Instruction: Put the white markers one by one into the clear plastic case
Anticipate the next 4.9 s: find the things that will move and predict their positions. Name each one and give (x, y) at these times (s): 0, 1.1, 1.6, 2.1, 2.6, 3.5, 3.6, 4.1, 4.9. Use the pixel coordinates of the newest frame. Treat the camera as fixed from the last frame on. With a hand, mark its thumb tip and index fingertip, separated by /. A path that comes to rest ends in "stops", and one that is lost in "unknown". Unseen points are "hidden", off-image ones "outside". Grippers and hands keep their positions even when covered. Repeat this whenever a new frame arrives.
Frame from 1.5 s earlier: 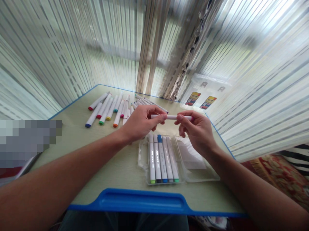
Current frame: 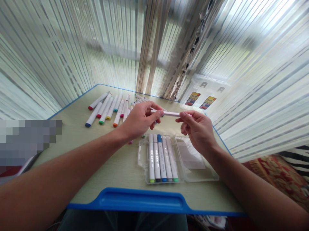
white marker with pink end: (171, 114) (172, 113) (171, 112) (168, 123) (170, 119) (172, 112) (172, 113) (172, 117) (170, 118)
left hand: (165, 113)/(163, 114) (160, 109)/(163, 111) (156, 107)/(162, 109) (171, 124)/(165, 124) (166, 117)/(167, 119) (161, 112)/(167, 111) (162, 112)/(167, 112) (166, 116)/(166, 117) (170, 119)/(167, 119)
right hand: (180, 113)/(180, 116) (183, 111)/(179, 114) (185, 109)/(182, 112) (170, 124)/(173, 124) (175, 117)/(175, 121) (187, 111)/(182, 113) (185, 111)/(182, 114) (177, 116)/(178, 117) (173, 120)/(176, 120)

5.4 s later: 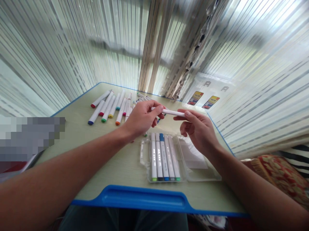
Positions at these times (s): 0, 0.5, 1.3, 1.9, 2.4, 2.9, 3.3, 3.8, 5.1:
white marker with pink end: (172, 112) (173, 111) (172, 115) (172, 119) (172, 120) (172, 116) (171, 114) (172, 122) (172, 115)
left hand: (164, 108)/(166, 112) (162, 104)/(164, 109) (170, 113)/(169, 116) (174, 117)/(172, 120) (171, 118)/(171, 118) (164, 112)/(168, 115) (165, 112)/(166, 113) (175, 124)/(169, 123) (167, 111)/(164, 112)
right hand: (184, 112)/(178, 112) (187, 111)/(181, 110) (183, 112)/(179, 115) (176, 119)/(173, 118) (174, 122)/(172, 119) (182, 115)/(179, 117) (184, 114)/(181, 115) (172, 124)/(179, 123) (178, 115)/(176, 117)

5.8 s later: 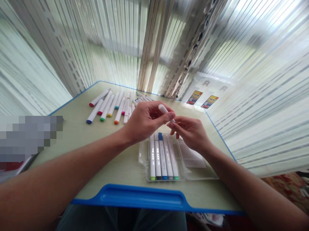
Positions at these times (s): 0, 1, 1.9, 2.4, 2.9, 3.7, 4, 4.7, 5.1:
white marker with pink end: (169, 117) (178, 128) (175, 118) (169, 130) (176, 119) (174, 138) (177, 137) (179, 150) (178, 156)
left hand: (179, 118)/(174, 117) (187, 134)/(187, 134) (163, 111)/(162, 116) (165, 120)/(168, 123) (165, 119)/(167, 115) (172, 118)/(171, 110) (177, 133)/(179, 136) (178, 142)/(179, 144) (172, 134)/(174, 137)
right hand: (168, 127)/(165, 123) (169, 127)/(165, 128) (175, 124)/(176, 117) (169, 138)/(165, 130) (179, 123)/(179, 118) (170, 129)/(168, 113) (174, 126)/(175, 119) (174, 130)/(175, 128) (174, 135)/(173, 133)

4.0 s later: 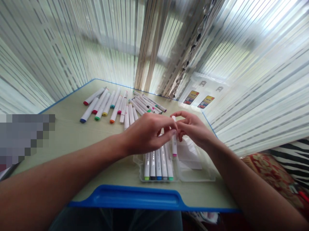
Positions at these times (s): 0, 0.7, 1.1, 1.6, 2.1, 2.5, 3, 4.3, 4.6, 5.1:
white marker with pink end: (174, 137) (176, 150) (175, 155) (177, 163) (176, 162) (176, 162) (177, 167) (176, 164) (176, 163) (175, 161)
left hand: (174, 132)/(176, 136) (175, 141)/(176, 144) (169, 134)/(171, 137) (178, 161)/(179, 160) (165, 155)/(175, 166) (166, 156)/(176, 166) (169, 174)/(179, 179) (171, 187)/(168, 174) (171, 182)/(170, 173) (171, 180)/(170, 172)
right hand: (172, 125)/(172, 118) (171, 129)/(172, 127) (171, 134)/(171, 132) (170, 137)/(169, 131) (171, 144)/(167, 132) (171, 147)/(166, 134) (171, 145)/(166, 134) (172, 145)/(170, 137) (172, 144)/(169, 135) (168, 139)/(164, 135)

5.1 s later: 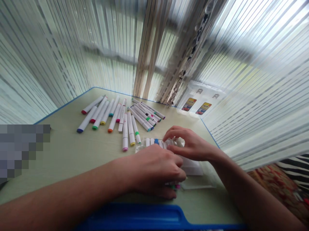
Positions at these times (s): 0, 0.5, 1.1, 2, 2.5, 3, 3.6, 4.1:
white marker with green band: (144, 115) (144, 115) (144, 115) (144, 115) (144, 115) (144, 115) (150, 121) (152, 120)
left hand: (172, 193)/(171, 184) (171, 196)/(170, 182) (166, 135)/(163, 138) (145, 99)/(150, 100) (138, 111)/(144, 108) (142, 114)/(146, 113) (148, 120)/(150, 120) (150, 120)/(153, 120)
right hand: (168, 148)/(164, 144) (167, 147)/(158, 142) (167, 136)/(165, 136) (158, 120)/(158, 115) (161, 122)/(159, 118) (155, 127)/(153, 119) (156, 128)/(155, 127) (156, 125)/(156, 125)

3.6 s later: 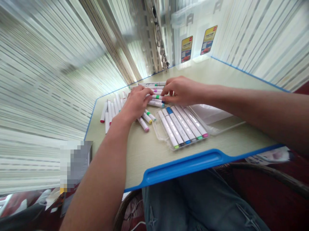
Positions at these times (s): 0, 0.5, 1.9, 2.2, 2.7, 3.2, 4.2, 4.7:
white marker with green band: (153, 96) (153, 94) (158, 87) (157, 87) (153, 82) (152, 79) (167, 75) (166, 74)
left hand: (151, 97)/(154, 96) (152, 96)/(156, 95) (157, 96)/(157, 95) (156, 94)/(155, 94) (166, 86)/(154, 92) (146, 76)/(145, 81) (154, 83)/(158, 79) (153, 83)/(157, 79)
right hand: (162, 99)/(161, 99) (160, 96)/(161, 96) (158, 79)/(156, 78) (157, 89)/(156, 87) (157, 100)/(157, 98) (162, 75)/(165, 77) (172, 69)/(173, 69) (173, 68)/(175, 69)

